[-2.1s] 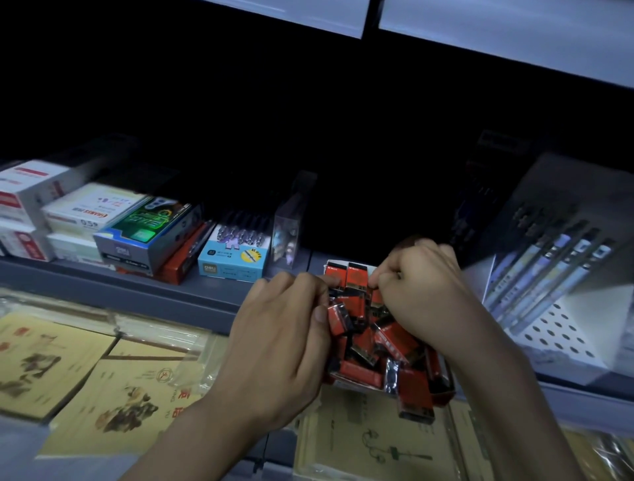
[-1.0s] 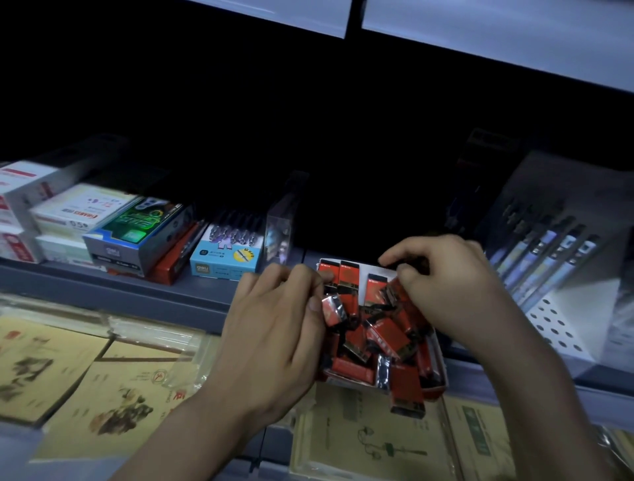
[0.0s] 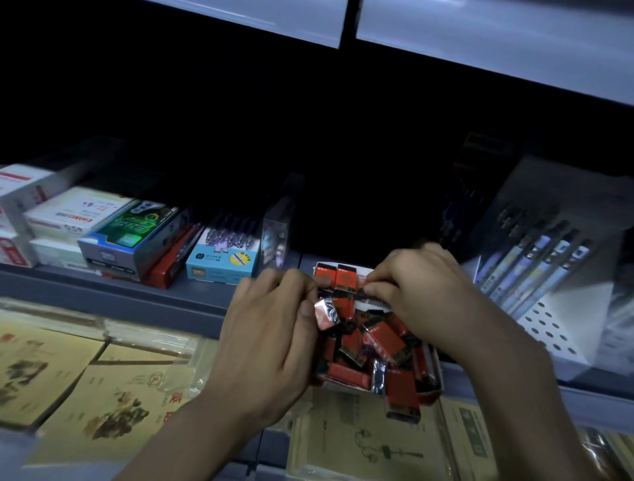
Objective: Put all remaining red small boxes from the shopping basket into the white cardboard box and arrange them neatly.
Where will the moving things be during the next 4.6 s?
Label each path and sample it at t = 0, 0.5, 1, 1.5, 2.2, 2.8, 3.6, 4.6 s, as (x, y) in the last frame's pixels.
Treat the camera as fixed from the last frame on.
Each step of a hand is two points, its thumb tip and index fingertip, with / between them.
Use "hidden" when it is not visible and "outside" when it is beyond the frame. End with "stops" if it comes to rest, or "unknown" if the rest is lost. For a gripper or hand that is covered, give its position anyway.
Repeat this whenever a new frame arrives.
small red box with black ends: (369, 297) (374, 301) (375, 296) (372, 277) (374, 294) (375, 293) (397, 293) (378, 275)
right hand: (362, 279)/(363, 280) (373, 275)/(358, 276) (375, 276)/(363, 280) (379, 266)/(373, 262) (382, 278)/(404, 303) (379, 281)/(392, 293) (418, 272)/(391, 270) (388, 277)/(377, 252)

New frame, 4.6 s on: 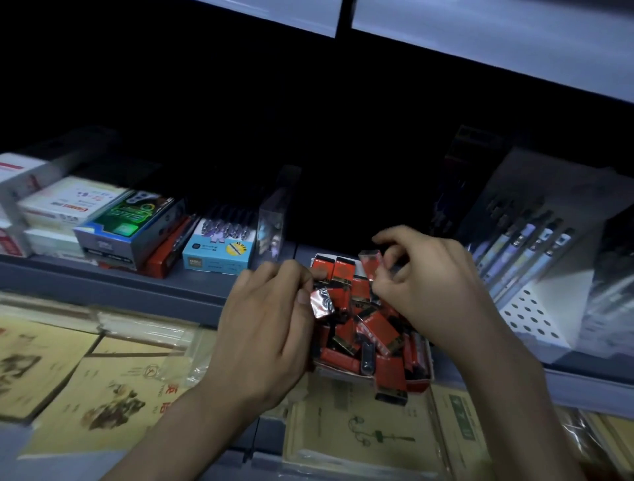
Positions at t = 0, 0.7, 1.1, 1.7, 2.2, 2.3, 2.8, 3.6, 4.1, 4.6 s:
small red box with black ends: (371, 264) (377, 278) (380, 286) (387, 299) (364, 276) (361, 277) stops
small shiny red box: (321, 303) (327, 330) (318, 314) (318, 309) (319, 309) (319, 309) (320, 307) stops
left hand: (302, 283)/(309, 299) (311, 308)/(318, 321) (295, 290)/(304, 305) (293, 285)/(305, 300) (294, 285)/(309, 295) stops
right hand: (382, 265)/(371, 242) (366, 288)/(355, 287) (398, 276)/(392, 278) (382, 285)/(384, 281) (350, 272)/(373, 270) (345, 272)/(374, 272) (400, 269)/(395, 277) (380, 285)/(395, 282) (391, 286)/(408, 277) (373, 280)/(402, 291)

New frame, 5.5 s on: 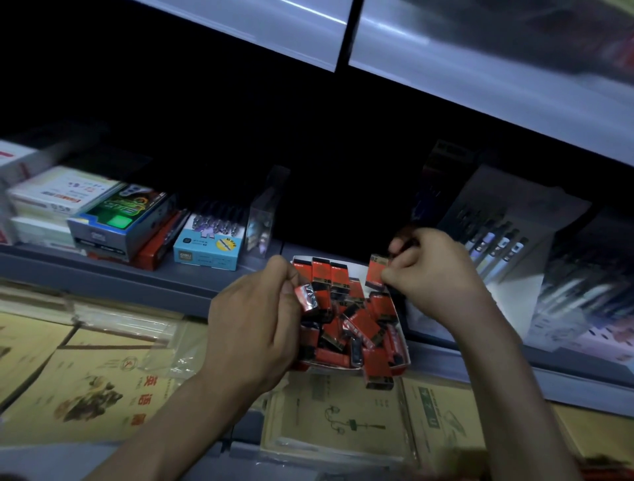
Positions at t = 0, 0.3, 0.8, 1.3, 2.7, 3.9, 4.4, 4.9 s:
small red box with black ends: (376, 272) (375, 281) (371, 278) (366, 283) (359, 288) stops
small red box with black ends: (382, 306) (382, 306) (382, 306) (382, 306) (381, 307) (379, 304) (379, 292) (364, 280)
small shiny red box: (306, 298) (307, 297) (307, 300) (307, 300) (307, 306) (304, 313) (305, 315) (280, 290)
left hand: (285, 277)/(296, 290) (287, 278)/(298, 289) (286, 279)/(296, 293) (287, 279)/(297, 293) (287, 283)/(294, 298) (286, 290)/(289, 300) (288, 295)/(291, 306) (260, 272)/(286, 292)
right hand: (388, 270)/(389, 255) (387, 277)/(373, 265) (375, 273)/(373, 264) (381, 270)/(371, 271) (372, 306)/(380, 294) (371, 304)/(369, 297) (379, 289)/(385, 281) (353, 263)/(352, 269)

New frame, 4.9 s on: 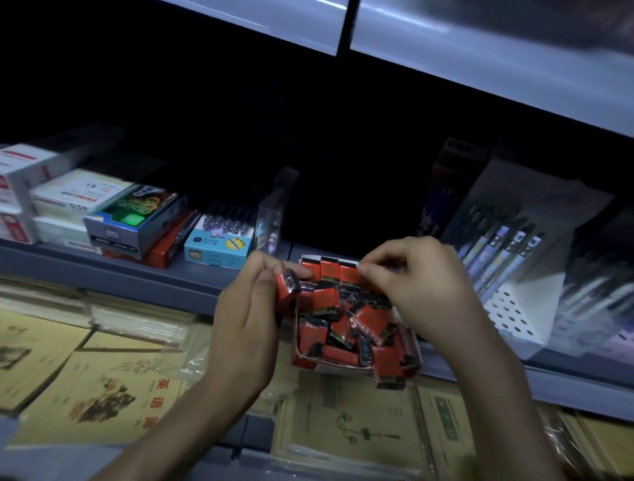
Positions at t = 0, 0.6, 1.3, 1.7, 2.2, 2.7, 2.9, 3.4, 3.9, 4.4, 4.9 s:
small red box with black ends: (372, 278) (334, 285) (376, 274) hidden hidden hidden hidden hidden hidden hidden hidden
small shiny red box: (286, 286) (277, 271) (312, 258) (340, 260) (386, 280) (385, 282) (386, 283) hidden hidden hidden hidden
small red box with black ends: (321, 300) (321, 300) (321, 300) (321, 300) (321, 300) (321, 300) (321, 300) (321, 300) (324, 296) (330, 287) (329, 280)
left hand: (266, 267)/(293, 288) (259, 254)/(272, 280) (303, 260)/(311, 244) (330, 272)/(321, 259) (319, 279)/(327, 274) (300, 275)/(313, 265) (302, 280)/(312, 259) (312, 277)/(301, 262) (295, 268)/(305, 281) (278, 288)/(299, 287) (278, 288)/(294, 282)
right hand: (362, 261)/(361, 267) (331, 276)/(343, 265) (368, 265)/(366, 260) (350, 262)/(356, 246) (396, 265)/(383, 257) (380, 285)/(378, 270) (381, 286)/(377, 266) (362, 271)/(355, 260) (314, 289)/(346, 296) (328, 281)/(340, 290) (343, 268)/(340, 257)

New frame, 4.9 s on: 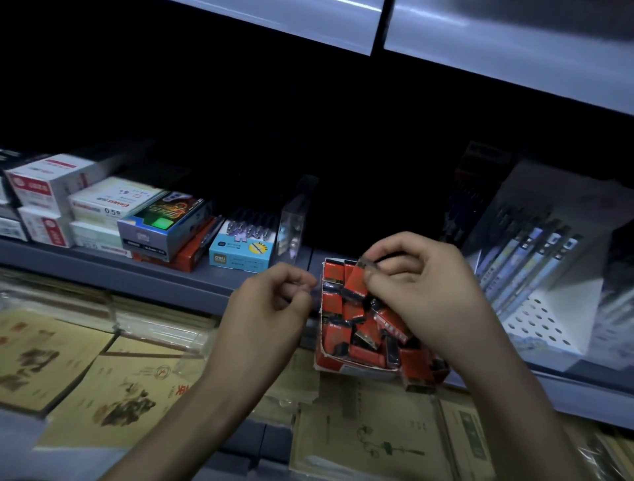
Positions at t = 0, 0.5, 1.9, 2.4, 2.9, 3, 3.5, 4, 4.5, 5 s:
small red box with black ends: (357, 282) (339, 305) (371, 279) (367, 287) (357, 299) (356, 298) (351, 307) (354, 309) (354, 309) hidden
left hand: (302, 291)/(319, 285) (297, 293)/(314, 287) (323, 316)/(341, 303) (323, 318)/(339, 304) (321, 313)/(335, 305) (321, 312)/(335, 304) (317, 314)/(335, 307) (328, 335)/(336, 311) (334, 352)/(340, 309) outside/(237, 429)
right hand: (368, 271)/(366, 260) (334, 305)/(335, 296) (370, 281)/(378, 281) (375, 281)/(381, 269) (367, 289)/(362, 277) (359, 290)/(359, 277) (352, 304)/(345, 310) (409, 288)/(390, 288) (391, 318)/(374, 303) outside

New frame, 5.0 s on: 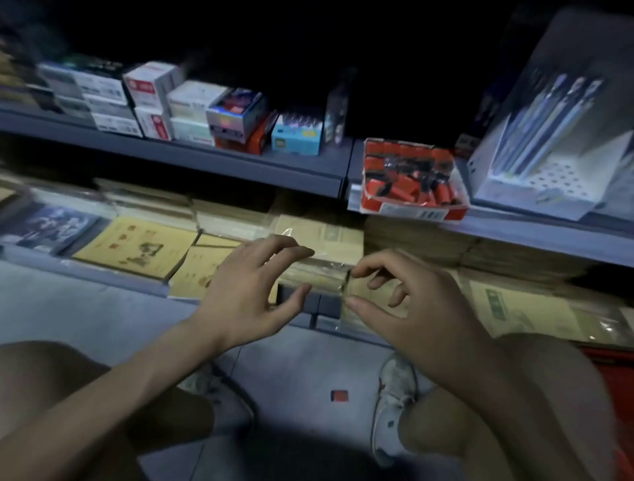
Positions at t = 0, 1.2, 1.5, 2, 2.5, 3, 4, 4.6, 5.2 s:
small red box with black ends: (339, 396) (303, 349) (260, 272) (318, 141) (402, 150) (381, 153) hidden hidden hidden
small red box with black ends: (405, 185) (405, 185) (405, 185) (405, 185) (405, 185) (405, 185) (399, 183) (390, 168) (392, 170)
left hand: (306, 283)/(307, 252) (258, 333)/(264, 323) (248, 269)/(257, 283) (303, 151)/(309, 181) (358, 149)/(368, 154) (360, 154)/(369, 160) (378, 184)/(383, 179) (354, 142)/(374, 144) (382, 172)/(380, 177)
right hand: (347, 301)/(352, 280) (302, 360)/(306, 350) (267, 278)/(272, 258) (335, 178)/(336, 149) (408, 154)/(400, 153) (381, 177)/(386, 169) (390, 186)/(411, 190) (390, 156)/(394, 151) (401, 153)/(400, 148)

